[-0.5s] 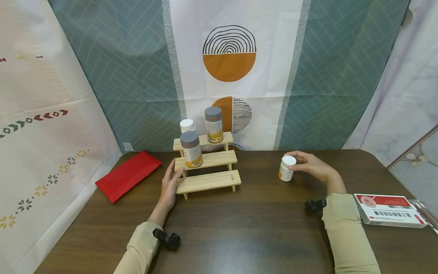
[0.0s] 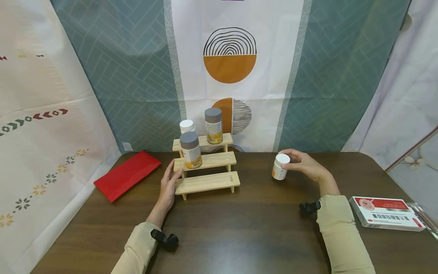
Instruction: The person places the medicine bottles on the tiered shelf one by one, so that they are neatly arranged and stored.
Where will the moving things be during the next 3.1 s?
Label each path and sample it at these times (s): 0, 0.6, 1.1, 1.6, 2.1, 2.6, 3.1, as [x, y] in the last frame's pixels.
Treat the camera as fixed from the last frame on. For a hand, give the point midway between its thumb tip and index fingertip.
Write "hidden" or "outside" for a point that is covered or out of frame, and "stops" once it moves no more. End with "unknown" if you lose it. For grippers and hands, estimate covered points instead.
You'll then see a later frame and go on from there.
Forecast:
small white medicine bottle: [280, 167] [266, 160] [254, 156] [236, 149] [219, 148] [219, 150] [217, 150]
right hand: [280, 161] [265, 156] [253, 147] [235, 140] [217, 139] [215, 142] [212, 142]

